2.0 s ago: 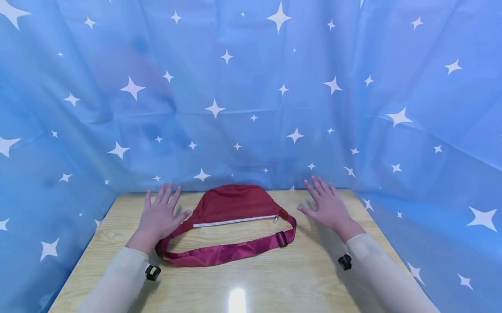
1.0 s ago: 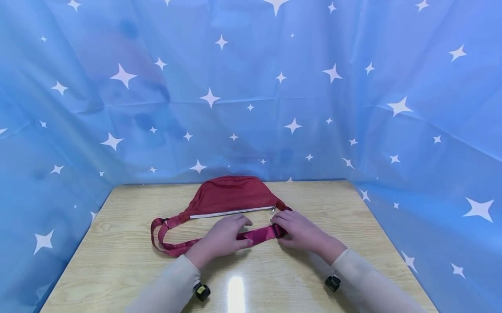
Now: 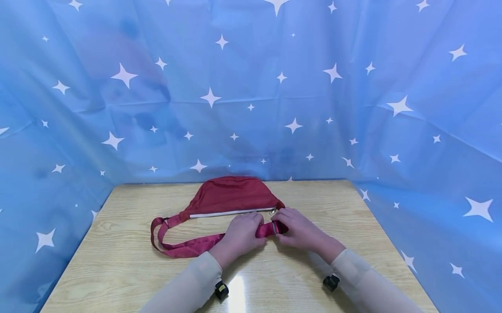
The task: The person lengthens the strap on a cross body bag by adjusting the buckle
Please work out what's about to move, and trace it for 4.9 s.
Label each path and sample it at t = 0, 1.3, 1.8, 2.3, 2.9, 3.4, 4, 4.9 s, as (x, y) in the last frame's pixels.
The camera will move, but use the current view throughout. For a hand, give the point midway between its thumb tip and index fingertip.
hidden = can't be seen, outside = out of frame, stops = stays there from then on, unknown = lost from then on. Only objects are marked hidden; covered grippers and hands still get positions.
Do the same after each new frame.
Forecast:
left hand: (270, 234) (267, 221) (269, 220) (271, 219) (263, 223) (268, 223) (259, 223) (265, 223)
right hand: (280, 229) (279, 223) (277, 224) (273, 224) (275, 223) (270, 225) stops

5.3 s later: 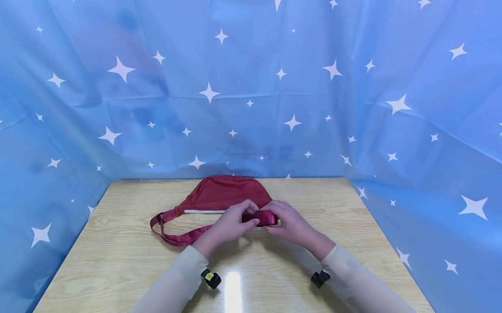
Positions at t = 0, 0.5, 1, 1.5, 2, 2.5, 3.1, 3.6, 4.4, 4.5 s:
right hand: (268, 221) (267, 219) (268, 215) (275, 213) (257, 214) (262, 211) (271, 206) (263, 213) (265, 210) (266, 209)

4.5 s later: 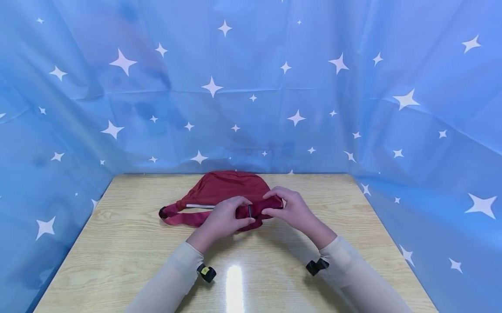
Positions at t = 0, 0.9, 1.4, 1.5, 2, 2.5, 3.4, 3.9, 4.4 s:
left hand: (260, 214) (257, 212) (255, 211) (255, 211) (255, 209) (252, 208) stops
right hand: (268, 206) (285, 196) (285, 210) (283, 211) (279, 213) (283, 213) (274, 217) stops

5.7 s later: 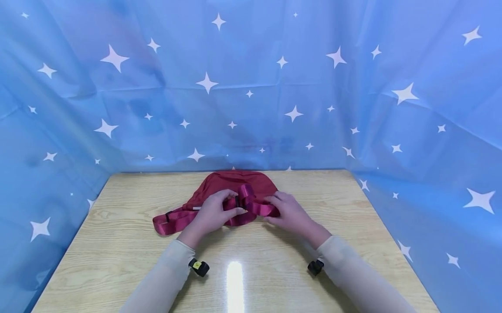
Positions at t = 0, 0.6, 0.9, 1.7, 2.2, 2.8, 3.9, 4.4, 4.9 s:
left hand: (247, 205) (247, 204) (245, 206) (244, 203) (244, 205) (241, 204) (241, 204) (243, 205) (230, 204)
right hand: (269, 211) (261, 209) (270, 209) (251, 210) (255, 209) (271, 210) (263, 207) (243, 206) (246, 204)

